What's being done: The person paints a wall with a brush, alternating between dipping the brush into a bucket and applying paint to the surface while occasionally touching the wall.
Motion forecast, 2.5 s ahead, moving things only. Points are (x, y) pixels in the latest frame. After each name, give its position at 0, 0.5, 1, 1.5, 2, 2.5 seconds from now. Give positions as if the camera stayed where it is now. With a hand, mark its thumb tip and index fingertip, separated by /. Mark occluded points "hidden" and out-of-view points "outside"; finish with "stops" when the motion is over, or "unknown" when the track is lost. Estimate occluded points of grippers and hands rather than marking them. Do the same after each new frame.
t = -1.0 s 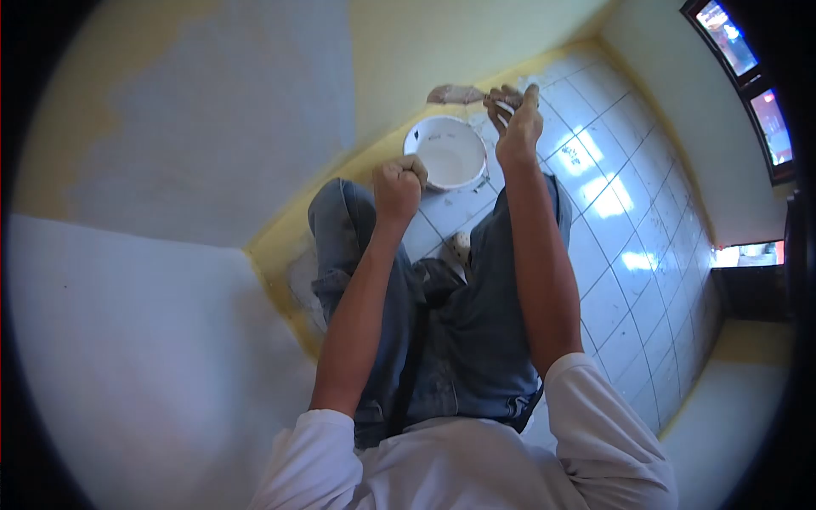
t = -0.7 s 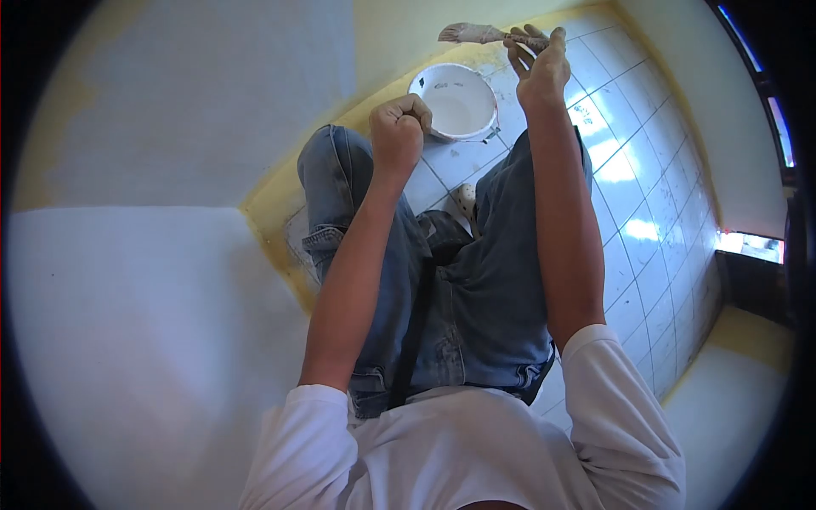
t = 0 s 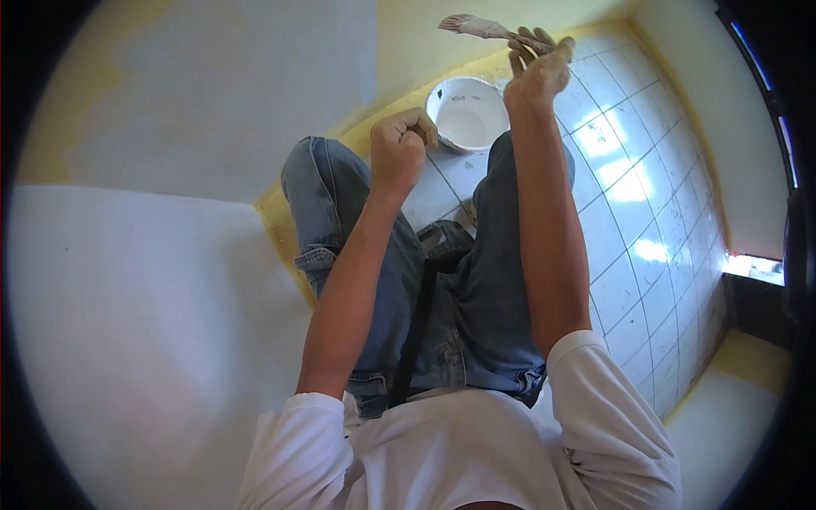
paint brush: (495, 32) (560, 21) (518, 113) (489, 105) (516, 108) (493, 89)
left hand: (410, 142)/(431, 142) (335, 132)/(341, 124) (379, 84)/(385, 84) (438, 110)/(442, 115) (441, 123)/(435, 131) (447, 85)/(444, 84)
right hand: (571, 45)/(531, 32) (647, 59)/(608, 39) (572, 124)/(546, 121) (493, 100)/(490, 107) (529, 110)/(517, 112) (508, 83)/(504, 90)

